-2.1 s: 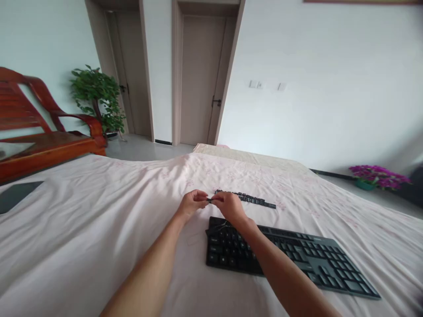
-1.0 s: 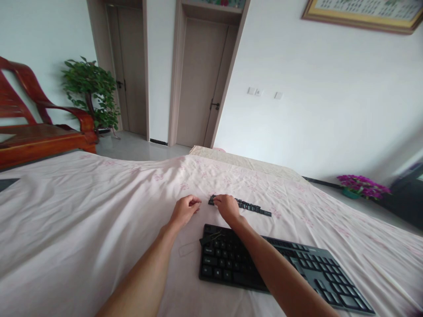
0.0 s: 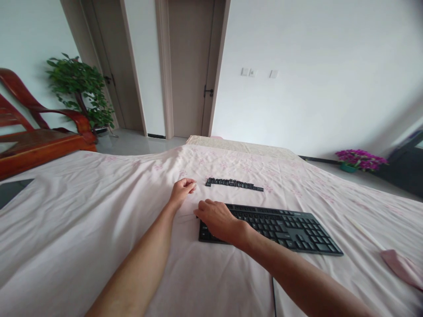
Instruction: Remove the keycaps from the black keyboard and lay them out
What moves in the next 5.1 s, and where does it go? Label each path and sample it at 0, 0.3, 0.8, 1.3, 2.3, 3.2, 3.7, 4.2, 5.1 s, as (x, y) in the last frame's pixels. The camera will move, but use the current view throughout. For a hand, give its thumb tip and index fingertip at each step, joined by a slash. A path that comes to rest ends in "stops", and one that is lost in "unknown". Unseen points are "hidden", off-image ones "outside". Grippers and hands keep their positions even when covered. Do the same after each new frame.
wire keycap puller: (198, 216) (205, 204) (226, 201) (220, 199) (214, 206) (224, 206) (214, 212) (212, 229) (212, 229)
black keycap: hidden hidden hidden hidden hidden hidden (210, 203) (209, 198) (216, 184)
left hand: (196, 184)/(195, 183) (196, 183)/(195, 182) (206, 197)/(206, 196) (210, 202)/(213, 203) (212, 206)/(213, 207) (219, 216)/(215, 215) (210, 204)/(211, 193) (208, 198)/(207, 188) (202, 193)/(200, 184)
right hand: (207, 220)/(200, 219) (211, 207)/(207, 209) (224, 195)/(223, 197) (220, 201)/(216, 203) (214, 206)/(210, 209) (222, 203)/(217, 210) (216, 212)/(209, 212) (222, 220)/(208, 213) (218, 185)/(217, 183)

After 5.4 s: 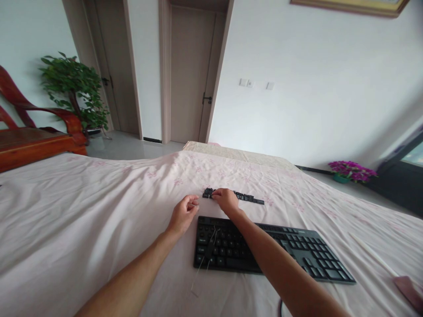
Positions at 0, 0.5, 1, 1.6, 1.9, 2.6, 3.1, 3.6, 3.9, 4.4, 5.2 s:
wire keycap puller: (209, 251) (209, 251) (203, 252) (228, 221) (228, 219) (222, 224) (225, 228) (227, 225) (227, 223) (232, 242) (231, 246)
black keycap: hidden hidden hidden hidden hidden hidden hidden (221, 227) (214, 221) (216, 193) (218, 193)
left hand: (198, 207)/(198, 198) (198, 207)/(200, 200) (198, 209)/(201, 203) (200, 209)/(202, 205) (200, 209)/(203, 205) (214, 232)/(221, 233) (223, 238)/(223, 237) (219, 233)/(224, 225) (213, 223)/(217, 214) (214, 195)/(215, 188) (217, 195)/(220, 190)
right hand: (214, 196)/(213, 195) (215, 193)/(213, 192) (226, 267)/(197, 250) (228, 217)/(227, 219) (225, 221)/(223, 224) (221, 228)/(217, 231) (225, 230)/(221, 233) (229, 226)/(224, 227) (235, 225)/(228, 225) (238, 244)/(232, 244) (241, 245)/(234, 245)

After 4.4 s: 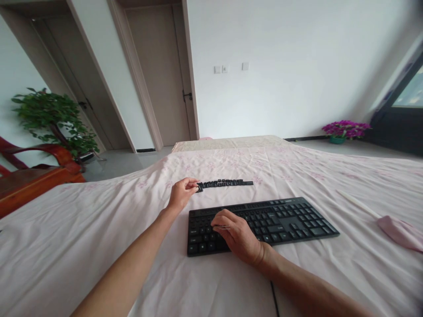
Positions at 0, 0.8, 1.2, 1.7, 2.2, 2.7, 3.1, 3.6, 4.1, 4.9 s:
wire keycap puller: (219, 226) (219, 231) (219, 230) (229, 213) (215, 215) (215, 214) (217, 216) (221, 214) stops
left hand: (197, 189)/(198, 182) (204, 187)/(207, 182) (205, 188)/(207, 183) (202, 186)/(204, 183) (202, 202)/(206, 201) (209, 217)/(213, 215) (215, 224)/(213, 222) (217, 221)/(218, 214) (207, 224)/(209, 220) (209, 220)/(212, 220)
right hand: (216, 226)/(211, 228) (220, 227)/(213, 228) (218, 228)/(213, 228) (225, 214)/(219, 216) (214, 212)/(209, 215) (210, 215)/(208, 221) (214, 214)/(210, 220) (219, 213)/(214, 217) (223, 209)/(218, 212) (224, 209)/(219, 212)

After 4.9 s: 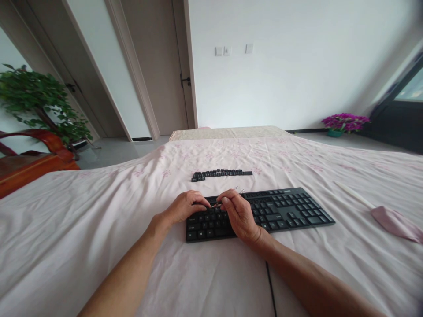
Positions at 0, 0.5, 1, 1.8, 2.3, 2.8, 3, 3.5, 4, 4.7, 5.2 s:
wire keycap puller: (221, 203) (222, 202) (222, 202) (225, 196) stops
black keycap: hidden hidden (207, 203) (214, 199) (215, 197) (216, 196) (212, 188) (206, 175) stops
left hand: (209, 209)/(211, 208) (206, 203)/(209, 204) (207, 206)/(206, 205) (213, 200)/(212, 200) (214, 198)/(216, 198) (215, 199)/(218, 197) (210, 188)/(211, 186) (207, 173)/(207, 173) (208, 177)/(208, 177) (207, 175)/(207, 175) (206, 172)/(206, 174)
right hand: (225, 198)/(219, 201) (225, 197)/(219, 201) (225, 197)/(220, 200) (219, 200)/(217, 197) (220, 198)/(218, 197) (222, 197)/(219, 197) (227, 191)/(222, 193) (230, 190)/(223, 194) stops

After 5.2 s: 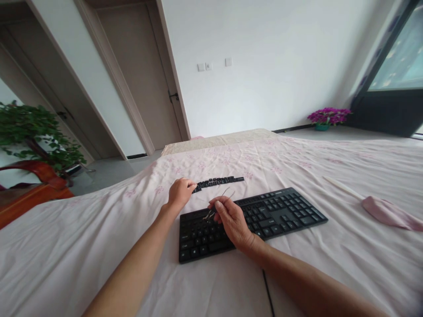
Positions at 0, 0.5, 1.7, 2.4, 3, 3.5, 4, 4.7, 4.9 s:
wire keycap puller: (215, 206) (213, 206) (212, 216) (206, 236) (200, 231) stops
black keycap: hidden hidden hidden (196, 210) (197, 213) (205, 191) (202, 187) stops
left hand: (195, 184)/(196, 185) (193, 215)/(198, 214) (209, 220)/(206, 225) (192, 212)/(190, 198) (196, 216)/(192, 198) (181, 207)/(178, 196) (180, 208)/(179, 198) stops
right hand: (217, 201)/(211, 204) (210, 203)/(205, 210) (208, 213)/(204, 221) (199, 242)/(193, 244) (200, 215)/(195, 215) (206, 191)/(205, 190) (204, 186)/(203, 186) (203, 183)/(201, 183) (201, 199)/(190, 198)

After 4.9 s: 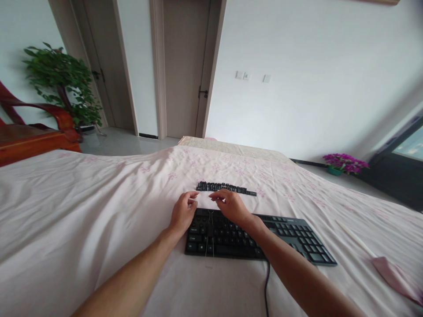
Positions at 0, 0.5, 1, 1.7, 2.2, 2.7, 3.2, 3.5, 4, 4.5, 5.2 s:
wire keycap puller: (211, 230) (217, 240) (229, 212) (231, 215) (235, 216) (229, 212) (231, 206) hidden hidden hidden (236, 215)
black keycap: hidden hidden hidden hidden hidden (224, 213) (225, 210) (226, 192) (222, 190) (221, 191) (223, 195)
left hand: (196, 202)/(198, 194) (195, 202)/(199, 195) (208, 205)/(214, 203) (227, 227)/(229, 225) (229, 226)/(230, 224) (223, 213)/(223, 199) (221, 212)/(220, 193) (195, 198)/(196, 190) (195, 200)/(198, 196) stops
right hand: (220, 201)/(209, 196) (227, 254)/(205, 239) (230, 211)/(228, 212) (232, 216)/(229, 221) (237, 216)/(232, 219) (237, 214)/(228, 212) (229, 207)/(227, 209) (230, 191)/(229, 192) (225, 189)/(224, 190) (223, 186)/(223, 190) (236, 210)/(235, 213)

